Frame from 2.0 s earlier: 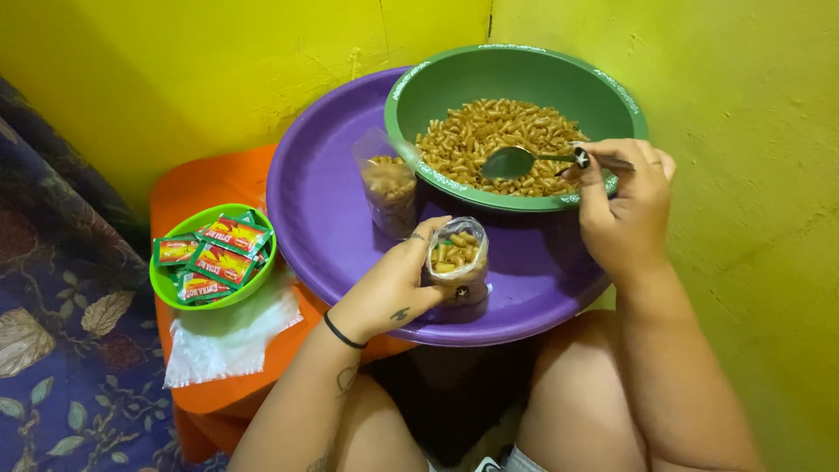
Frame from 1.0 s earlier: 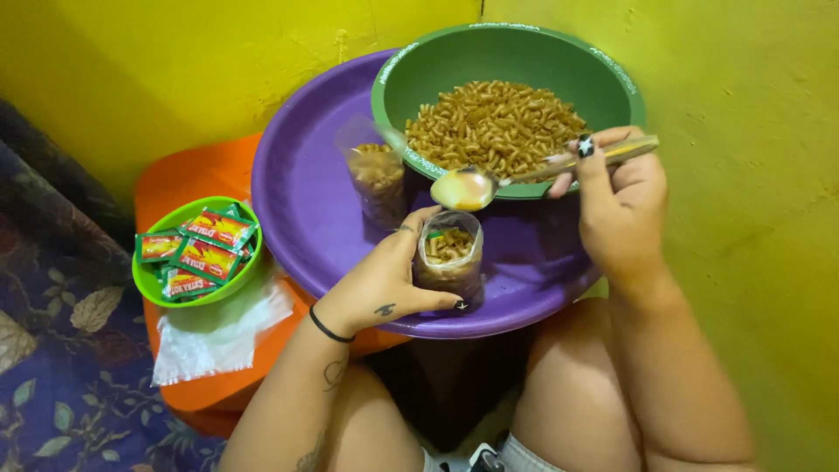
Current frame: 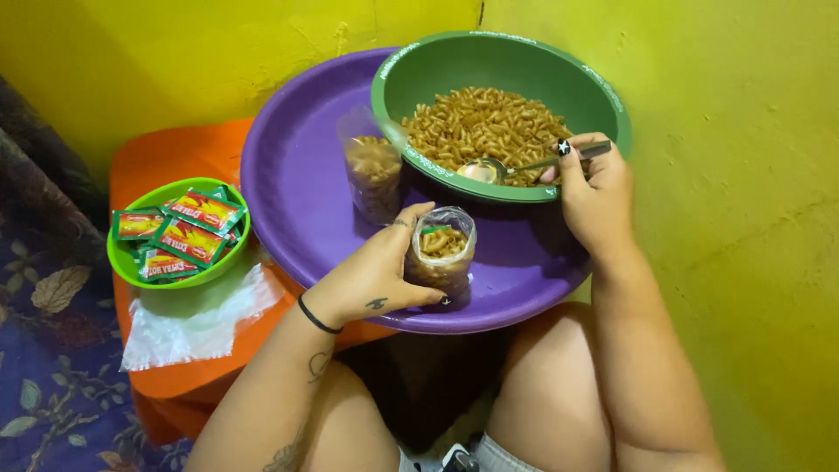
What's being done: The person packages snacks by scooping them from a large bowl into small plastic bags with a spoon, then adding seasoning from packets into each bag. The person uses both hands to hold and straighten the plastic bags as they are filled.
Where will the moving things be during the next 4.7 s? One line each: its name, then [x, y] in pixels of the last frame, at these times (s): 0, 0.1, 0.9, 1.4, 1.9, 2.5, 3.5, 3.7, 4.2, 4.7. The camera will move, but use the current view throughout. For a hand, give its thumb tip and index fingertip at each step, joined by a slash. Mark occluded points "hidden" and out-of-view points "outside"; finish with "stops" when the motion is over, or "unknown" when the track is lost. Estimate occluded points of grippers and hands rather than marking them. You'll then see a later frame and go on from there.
metal spoon: [531, 165] [532, 169] [511, 185] [484, 230] [489, 222] [490, 230] [484, 241] [488, 240] [522, 222] [503, 243]
left hand: [442, 304]/[437, 201] [443, 304]/[438, 202] [452, 292]/[430, 206] [446, 291]/[437, 206] [446, 288]/[438, 202] [447, 288]/[436, 201] [449, 285]/[457, 233] [458, 281]/[454, 229] [444, 286]/[445, 195] [452, 302]/[441, 206]
right hand: [567, 148]/[559, 152] [565, 151]/[555, 157] [557, 163]/[553, 166] [499, 243]/[492, 235] [518, 230]/[513, 225] [506, 243]/[506, 239] [486, 252]/[490, 248] [495, 248]/[500, 247] [536, 225]/[537, 230] [504, 248]/[512, 250]

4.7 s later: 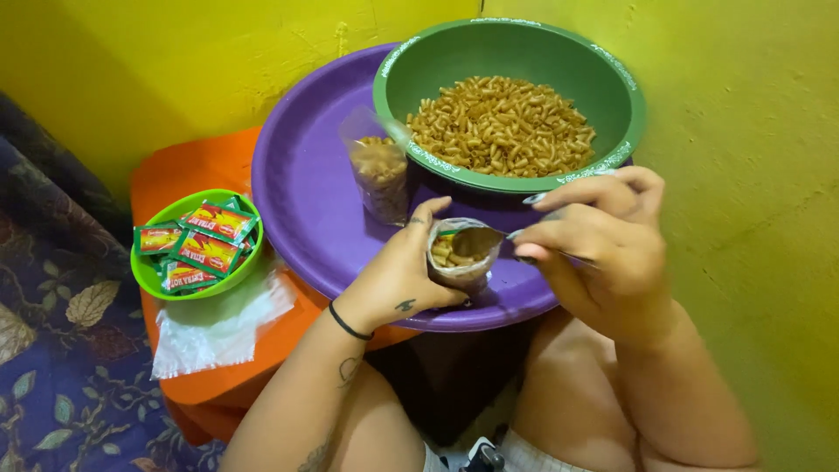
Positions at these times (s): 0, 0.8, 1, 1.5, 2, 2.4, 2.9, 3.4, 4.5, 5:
metal spoon: [511, 239] [497, 242] [488, 244] [506, 226] [501, 228] [501, 227] [508, 225] [505, 223] [502, 214] [548, 153]
left hand: [462, 300]/[446, 202] [460, 282]/[453, 200] [463, 288]/[454, 200] [456, 279]/[452, 195] [463, 294]/[452, 197] [466, 293]/[453, 197] [469, 292]/[455, 197] [470, 279]/[451, 191] [466, 276]/[443, 197] [467, 289]/[448, 199]
right hand: [513, 243]/[522, 245] [505, 245]/[513, 242] [493, 253]/[498, 247] [522, 232]/[523, 231] [518, 232]/[518, 231] [515, 225]/[511, 219] [522, 223]/[518, 217] [518, 223]/[516, 218] [525, 217]/[521, 214] [579, 142]/[567, 152]

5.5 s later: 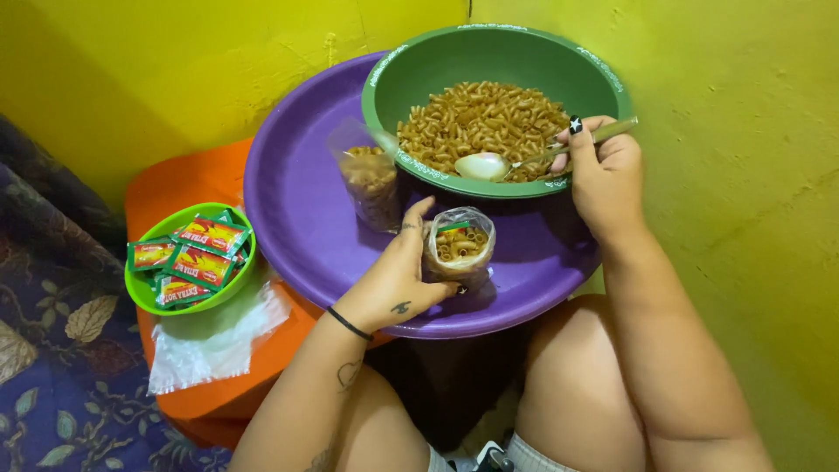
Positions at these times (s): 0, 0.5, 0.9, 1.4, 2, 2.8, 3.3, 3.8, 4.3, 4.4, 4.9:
metal spoon: [540, 155] [531, 143] [536, 155] [522, 165] [490, 213] [486, 240] [491, 216] [505, 229] [502, 216] [495, 228] [488, 232]
clear plastic snack bag: [460, 252] [446, 239] [447, 240] [450, 244] [453, 244] [451, 251] [453, 245] stops
left hand: [450, 289]/[432, 197] [452, 273]/[415, 192] [457, 274]/[422, 197] [453, 270]/[427, 199] [457, 278]/[435, 199] [452, 281]/[430, 194] [452, 278]/[436, 197] [451, 270]/[435, 195] [455, 277]/[431, 195] stops
right hand: [577, 123]/[561, 140] [556, 134]/[555, 133] [566, 126]/[553, 139] [559, 134]/[542, 151] [490, 208]/[499, 238] [486, 246]/[493, 239] [504, 215]/[496, 210] [522, 239]/[520, 230] [514, 232]/[517, 226] [504, 238]/[505, 227] [494, 245]/[495, 235]

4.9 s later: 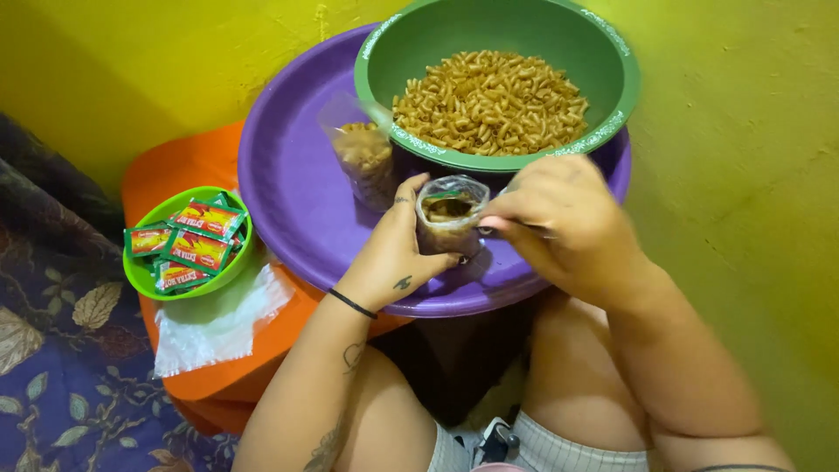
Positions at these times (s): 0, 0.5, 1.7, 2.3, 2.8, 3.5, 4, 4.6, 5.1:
metal spoon: [482, 210] [473, 201] [476, 183] [453, 208] [471, 201] [456, 210] [466, 207] [477, 194] [537, 120]
left hand: [453, 262]/[427, 176] [455, 255]/[434, 182] [457, 249]/[446, 202] [465, 267]/[447, 202] [458, 254]/[447, 203] [466, 255]/[452, 201] [459, 250]/[447, 202] [453, 241]/[437, 194] [458, 257]/[430, 181]
right hand: [488, 223]/[490, 213] [482, 191]/[477, 198] [488, 187]/[481, 175] [457, 214]/[457, 211] [482, 201]/[479, 193] [461, 215]/[458, 208] [468, 216]/[461, 203] [485, 200]/[478, 191] [551, 113]/[546, 119]

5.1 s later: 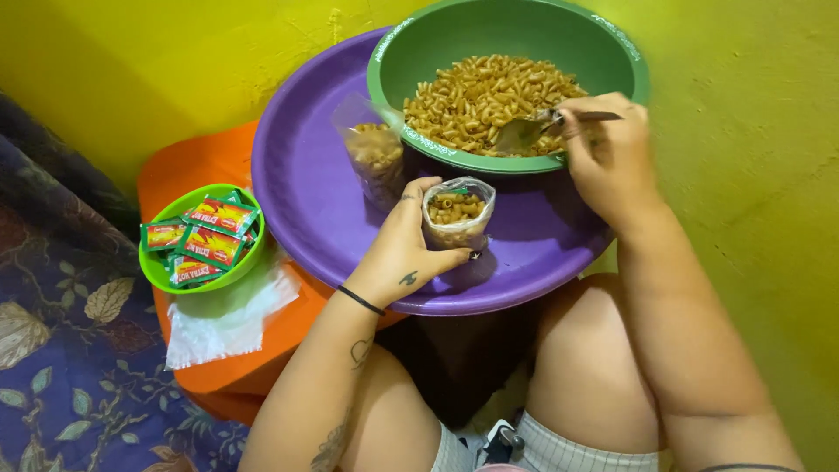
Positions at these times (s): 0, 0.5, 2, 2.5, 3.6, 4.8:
metal spoon: [551, 121] [566, 120] [502, 185] [499, 185] [556, 121] [555, 136]
left hand: [469, 256]/[442, 181] [470, 256]/[443, 178] [467, 238]/[448, 194] [477, 265]/[463, 207] [475, 260]/[454, 197] [418, 219]/[422, 181]
right hand: [565, 114]/[560, 120] [583, 97]/[562, 118] [504, 182]/[503, 177] [493, 178]/[494, 186] [569, 124]/[566, 117] [490, 218]/[494, 223]

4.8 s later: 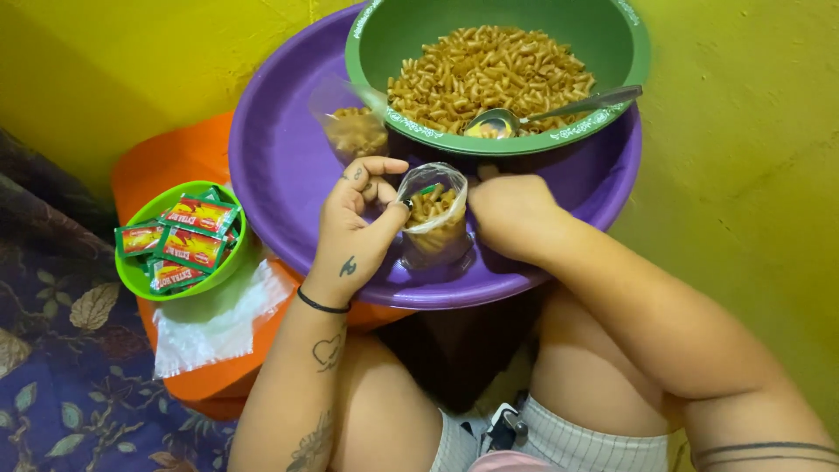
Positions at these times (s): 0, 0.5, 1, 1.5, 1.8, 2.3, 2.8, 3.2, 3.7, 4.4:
clear plastic snack bag: [434, 216] [434, 217] [436, 216] [429, 215] [428, 219] [422, 213] [421, 213] [418, 217] [402, 220] [403, 225]
left hand: [402, 209]/[404, 169] [402, 211]/[407, 172] [403, 209]/[408, 169] [392, 207]/[391, 161] [394, 212]/[386, 178] [403, 213]/[405, 207] [394, 199]/[379, 161] [387, 201]/[371, 165] [365, 196]/[336, 163] [372, 197]/[349, 166]
right hand: [480, 204]/[485, 209] [544, 200]/[500, 158] [612, 178]/[583, 154] [536, 209]/[516, 199] [453, 198]/[432, 174] [479, 253]/[467, 239] [470, 266]/[481, 256] [477, 269]/[478, 257] [467, 273]/[459, 264] [439, 216]/[419, 193]

